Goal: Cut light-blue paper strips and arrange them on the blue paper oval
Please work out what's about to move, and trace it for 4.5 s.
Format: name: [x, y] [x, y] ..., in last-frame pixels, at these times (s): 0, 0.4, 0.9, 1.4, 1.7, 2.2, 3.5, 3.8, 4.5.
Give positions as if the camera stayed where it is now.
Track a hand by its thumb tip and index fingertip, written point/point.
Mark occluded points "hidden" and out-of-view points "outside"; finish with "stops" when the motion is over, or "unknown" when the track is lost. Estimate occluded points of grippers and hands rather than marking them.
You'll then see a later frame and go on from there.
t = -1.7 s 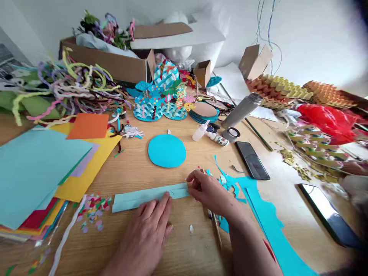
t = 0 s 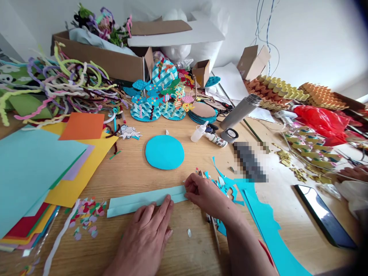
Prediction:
long light-blue paper strip: [148, 199] [149, 200] [149, 199] [150, 199] [145, 203] [140, 185] [138, 189] [147, 182] [166, 171]
left hand: [166, 225]/[174, 205] [165, 223]/[173, 203] [165, 224]/[171, 203] [168, 224]/[169, 205] [158, 223]/[164, 211] [152, 212]/[158, 198] [163, 195]/[172, 202] [142, 185]/[145, 181] [131, 177]/[123, 156]
right hand: [190, 195]/[186, 189] [191, 195]/[186, 189] [215, 165]/[211, 163] [185, 198]/[184, 198] [182, 196]/[184, 198] [176, 210]/[186, 204] [169, 199]/[165, 205] [176, 190]/[173, 196] [192, 176]/[186, 180]

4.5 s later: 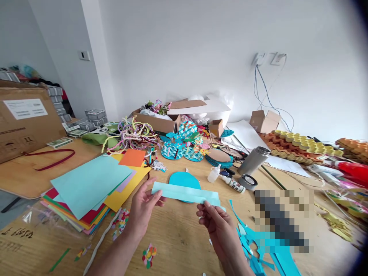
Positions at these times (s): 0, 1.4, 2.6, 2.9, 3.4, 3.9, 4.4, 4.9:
long light-blue paper strip: [186, 194] [182, 194] [182, 195] [180, 194] [174, 198] [168, 198] [175, 203] [178, 202]
left hand: [164, 190]/[158, 179] [163, 191]/[159, 191] [161, 188]/[150, 174] [160, 188]/[151, 175] [177, 204]/[179, 202] [176, 202]/[177, 205] [181, 206]/[180, 207] [175, 199]/[172, 203]
right hand: [205, 202]/[201, 208] [209, 201]/[208, 203] [210, 202]/[217, 199] [209, 202]/[217, 197] [201, 205]/[209, 200] [197, 206]/[196, 202] [189, 211]/[188, 215] [191, 209]/[191, 213]

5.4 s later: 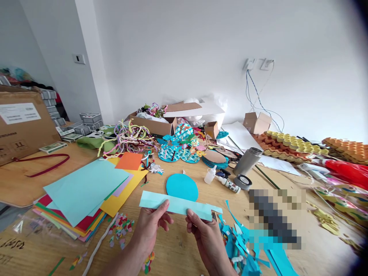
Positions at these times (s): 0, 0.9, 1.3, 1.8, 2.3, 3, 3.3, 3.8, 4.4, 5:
long light-blue paper strip: [176, 205] [173, 206] [172, 205] [169, 209] [167, 209] [164, 208] [168, 210] [160, 205] [170, 235] [178, 245]
left hand: [171, 201]/[170, 206] [181, 212]/[182, 216] [181, 210]/[181, 221] [182, 213]/[180, 222] [181, 210]/[178, 222] [178, 209]/[175, 218] [182, 213]/[178, 226] [176, 207]/[173, 214] [173, 218]/[165, 228] [185, 224]/[176, 240]
right hand: [188, 211]/[189, 217] [187, 212]/[187, 219] [183, 216]/[183, 221] [182, 216]/[182, 223] [185, 214]/[183, 223] [203, 204]/[188, 217] [181, 216]/[177, 234] [197, 207]/[195, 214] [207, 201]/[190, 209] [190, 213]/[192, 224]

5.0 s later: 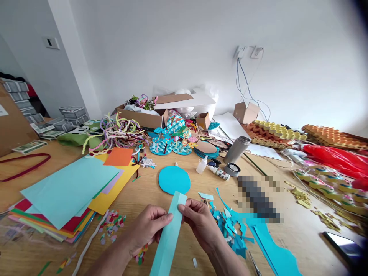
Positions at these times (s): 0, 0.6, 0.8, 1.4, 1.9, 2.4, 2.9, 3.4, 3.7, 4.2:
long light-blue paper strip: [169, 235] [166, 244] [166, 245] [164, 249] [163, 252] [164, 251] [170, 246] [163, 249] [161, 266] [170, 255]
left hand: [176, 214]/[168, 231] [178, 226]/[162, 235] [179, 224]/[163, 234] [176, 217]/[161, 230] [174, 221]/[162, 233] [177, 220]/[161, 232] [178, 216]/[168, 235] [177, 230]/[163, 242] [176, 246]/[164, 256] [162, 252]/[162, 260]
right hand: [181, 204]/[184, 213] [182, 203]/[181, 214] [182, 201]/[182, 211] [179, 205]/[180, 216] [174, 218]/[178, 225] [188, 197]/[182, 205] [188, 200]/[190, 209] [192, 198]/[187, 198] [178, 241]/[178, 240] [183, 241]/[189, 248]

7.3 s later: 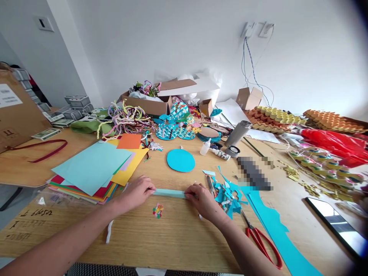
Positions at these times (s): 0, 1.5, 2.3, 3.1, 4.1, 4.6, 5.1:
left hand: [153, 190]/[154, 194] [149, 187]/[151, 189] [148, 187]/[149, 189] [146, 189]/[150, 186] [146, 188]/[149, 184] [145, 189]/[148, 185] [146, 187]/[148, 188]
right hand: [187, 194]/[185, 198] [192, 192]/[195, 195] [196, 192]/[197, 196] stops

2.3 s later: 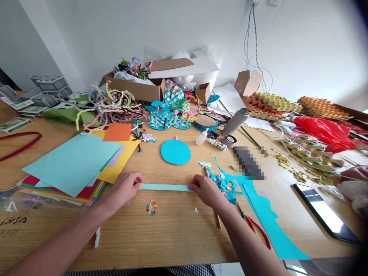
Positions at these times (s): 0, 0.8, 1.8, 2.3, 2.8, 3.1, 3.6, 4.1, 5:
left hand: [140, 183]/[142, 185] [139, 186]/[142, 182] [138, 185]/[142, 179] [138, 185]/[140, 180] [138, 183]/[140, 184] [138, 183]/[140, 185] [139, 184]/[141, 183] [139, 182]/[144, 184] [151, 205]/[162, 187]

